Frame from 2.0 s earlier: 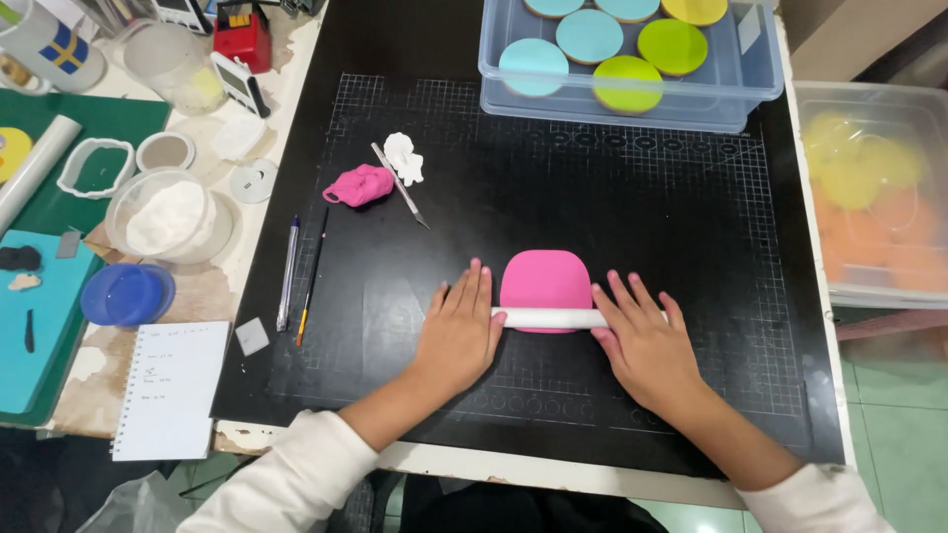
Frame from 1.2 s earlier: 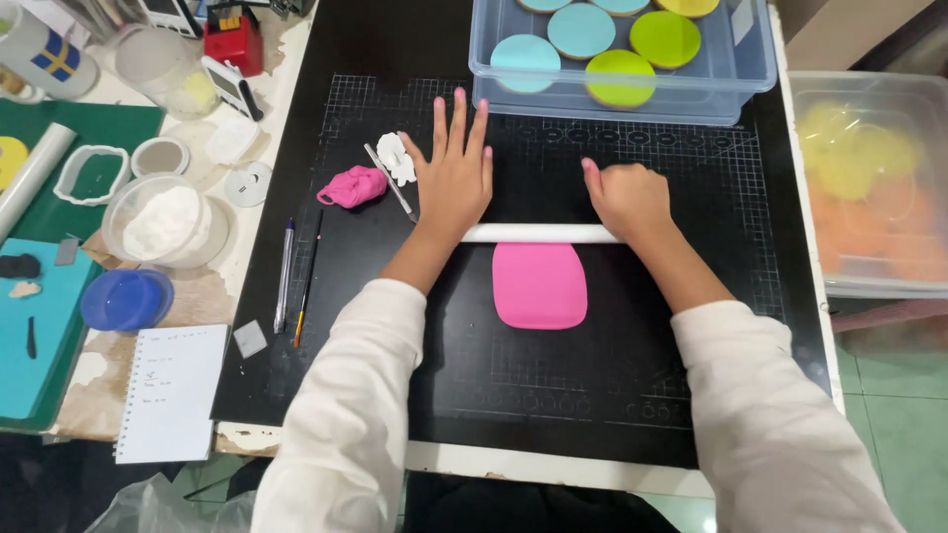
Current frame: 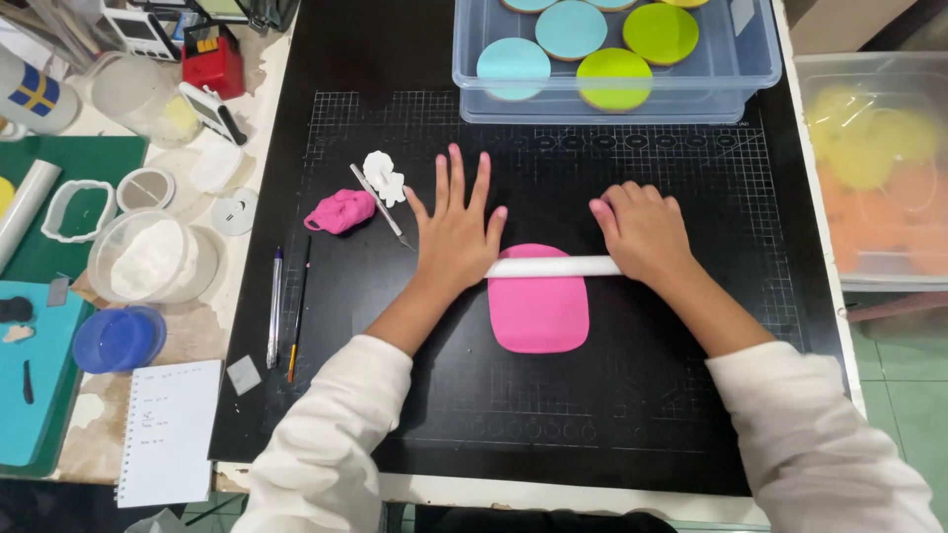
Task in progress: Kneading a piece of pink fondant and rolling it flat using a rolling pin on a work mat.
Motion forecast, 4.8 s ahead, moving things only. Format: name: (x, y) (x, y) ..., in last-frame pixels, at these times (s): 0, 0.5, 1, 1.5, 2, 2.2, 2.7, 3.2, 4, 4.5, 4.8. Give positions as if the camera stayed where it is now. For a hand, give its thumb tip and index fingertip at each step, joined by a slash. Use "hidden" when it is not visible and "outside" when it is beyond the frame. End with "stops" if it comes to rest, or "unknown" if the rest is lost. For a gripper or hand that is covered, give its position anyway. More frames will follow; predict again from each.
white rolling pin: (545, 266) (540, 235) (538, 257) (547, 280) (547, 348) (541, 362) (545, 269) (541, 320) (556, 278) (565, 283) (566, 352)
left hand: (503, 210)/(486, 157) (545, 286)/(563, 255) (522, 366)/(515, 356) (510, 238)/(489, 196) (497, 347)/(479, 303) (485, 366)/(483, 336) (506, 247)/(494, 213) (487, 287)/(469, 247) (492, 294)/(495, 267) (517, 253)/(495, 208) (521, 358)/(504, 309)
right hand: (591, 206)/(606, 209) (575, 243)/(571, 205) (586, 273)/(578, 248) (579, 252)/(597, 215) (628, 371)/(596, 333) (630, 384)/(601, 358) (606, 257)/(601, 240) (586, 330)/(589, 285) (651, 291)/(621, 266) (598, 242)/(609, 197) (633, 359)/(625, 321)

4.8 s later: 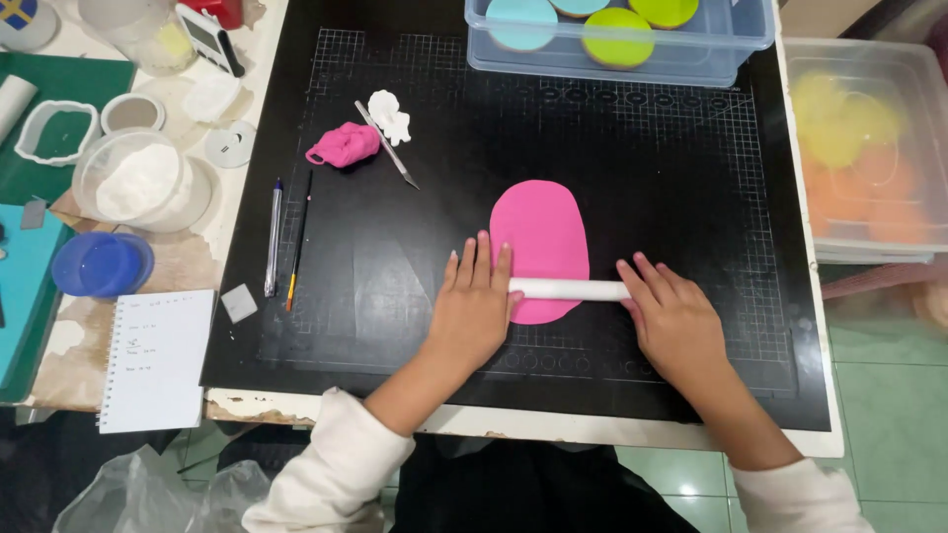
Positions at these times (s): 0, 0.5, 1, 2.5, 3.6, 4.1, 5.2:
white rolling pin: (563, 290) (559, 309) (551, 217) (542, 219) (548, 309) (557, 232) (564, 346)
left hand: (520, 293)/(504, 246) (464, 319)/(500, 289) (512, 152)/(498, 116) (495, 193)/(496, 173) (472, 327)/(486, 290) (508, 206)/(508, 169) (583, 304)/(607, 267)
right hand: (626, 299)/(620, 262) (655, 330)/(636, 308) (611, 167)/(599, 144) (602, 212)/(593, 193) (633, 324)/(606, 296) (633, 215)/(617, 179) (649, 377)/(624, 374)

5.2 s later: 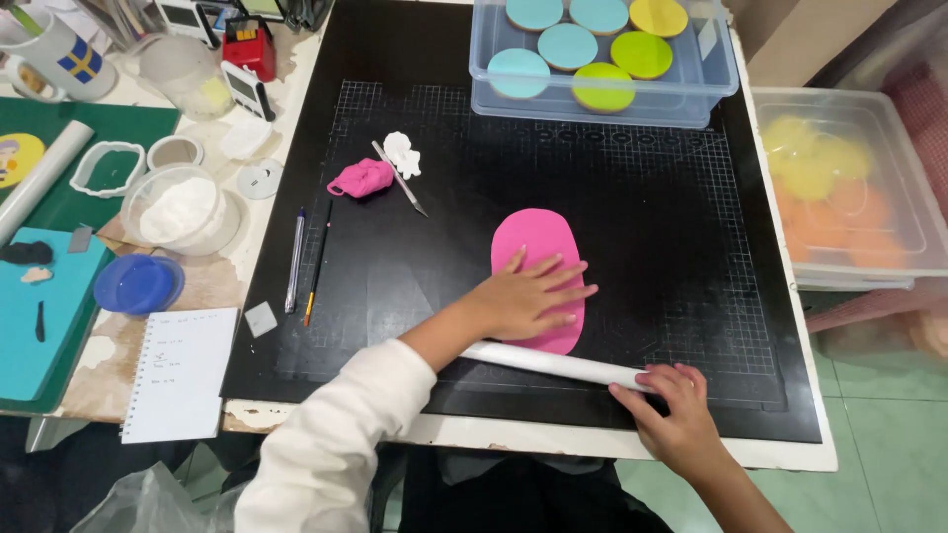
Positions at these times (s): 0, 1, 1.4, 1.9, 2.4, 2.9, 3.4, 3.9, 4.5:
white rolling pin: (560, 364) (547, 322) (546, 236) (542, 290) (530, 206) (538, 271) (544, 233) (541, 253) (608, 261)
left hand: (575, 320)/(596, 287) (513, 380)/(498, 323) (506, 180)/(481, 141) (487, 324)/(490, 285) (487, 144)/(459, 103) (474, 281)/(495, 263) (512, 203)/(488, 159) (497, 263)/(501, 221) (565, 224)/(579, 200)
right hand: (641, 393)/(617, 389) (594, 350)/(593, 307) (581, 163)/(609, 130) (593, 304)/(583, 271) (548, 131)/(565, 85) (588, 288)/(581, 261) (573, 195)/(597, 153) (579, 267)/(570, 238) (668, 304)/(641, 278)

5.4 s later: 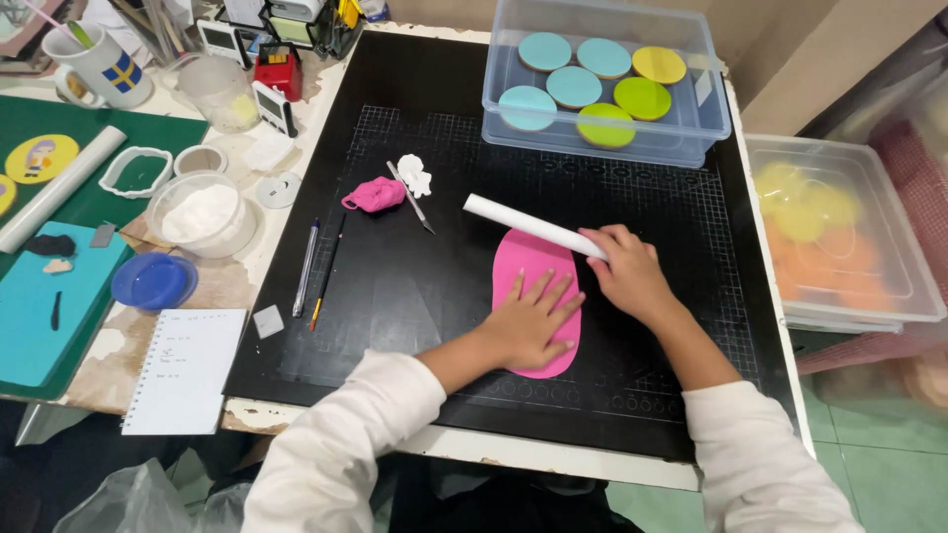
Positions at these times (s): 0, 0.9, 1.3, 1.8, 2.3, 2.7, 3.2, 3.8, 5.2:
white rolling pin: (545, 231) (530, 306) (521, 361) (545, 242) (545, 256) (560, 326) (568, 371) (577, 259) (536, 383)
left hand: (574, 343)/(584, 298) (494, 264)/(479, 233) (466, 356)/(460, 318) (486, 246)/(498, 227) (506, 198)/(500, 166) (518, 335)/(506, 293) (533, 427)/(526, 385) (586, 410)/(588, 344) (499, 412)/(502, 356)
right hand: (590, 262)/(581, 233) (553, 295)/(574, 262) (595, 389)/(553, 355) (615, 266)/(584, 237) (577, 209)/(588, 178) (622, 334)/(622, 298) (647, 388)/(647, 358) (640, 302)/(635, 269) (601, 409)/(583, 384)

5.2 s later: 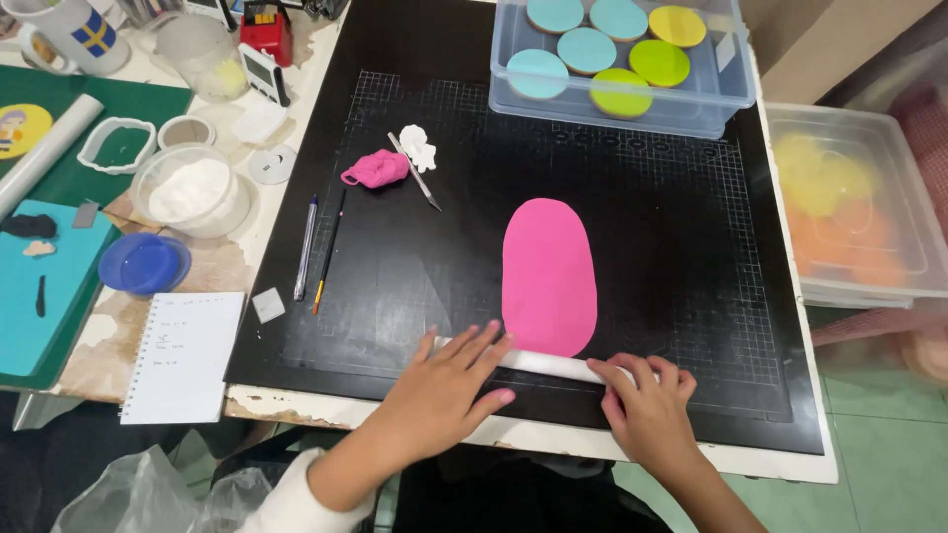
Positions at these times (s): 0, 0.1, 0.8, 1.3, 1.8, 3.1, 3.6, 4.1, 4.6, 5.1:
white rolling pin: (545, 364) (550, 373) (547, 296) (560, 262) (558, 218) (543, 154) (558, 264) (547, 184) (552, 160) (554, 276)
left hand: (510, 396)/(512, 338) (528, 370)/(541, 331) (488, 244)/(489, 224) (533, 265)/(505, 217) (518, 168)/(525, 147) (517, 250)/(524, 218) (522, 287)/(501, 241) (513, 117)/(492, 73) (559, 255)/(574, 232) (502, 292)/(501, 248)
right hand: (611, 389)/(593, 365) (613, 393)/(594, 370) (615, 325)/(603, 295) (589, 241)/(614, 204) (586, 170)/(572, 159) (586, 178)/(584, 152) (578, 279)/(583, 242) (568, 129)/(580, 94) (595, 181)/(585, 159) (600, 299)/(591, 275)

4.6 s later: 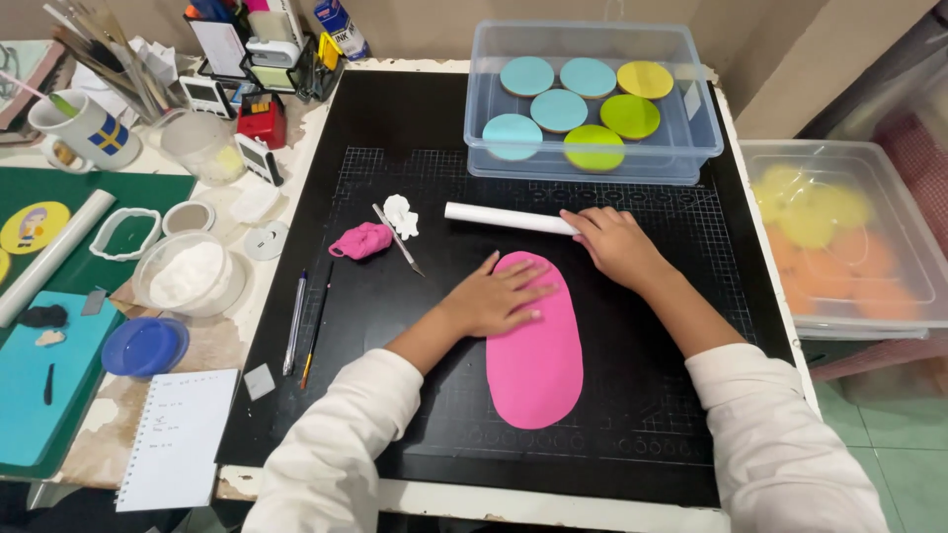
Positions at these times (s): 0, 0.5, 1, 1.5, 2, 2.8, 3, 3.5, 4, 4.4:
white rolling pin: (530, 222) (535, 341) (547, 266) (536, 240) (550, 210) (546, 219) stops
left hand: (543, 315)/(558, 290) (487, 359)/(484, 314) (507, 219)/(491, 175) (552, 260)/(562, 233) (524, 300)/(527, 265) (412, 258)/(415, 256) (376, 250)/(379, 242) (361, 253)/(353, 230) (353, 224)/(349, 212) (271, 202)/(262, 190)
right hand: (575, 237)/(564, 217) (589, 358)/(578, 333) (585, 211)/(606, 171) (567, 249)/(562, 222) (563, 235)/(563, 201) (508, 405)/(500, 345) (490, 509)/(457, 449) (613, 267)/(616, 237) (608, 276)/(602, 256) (613, 277)/(607, 256)

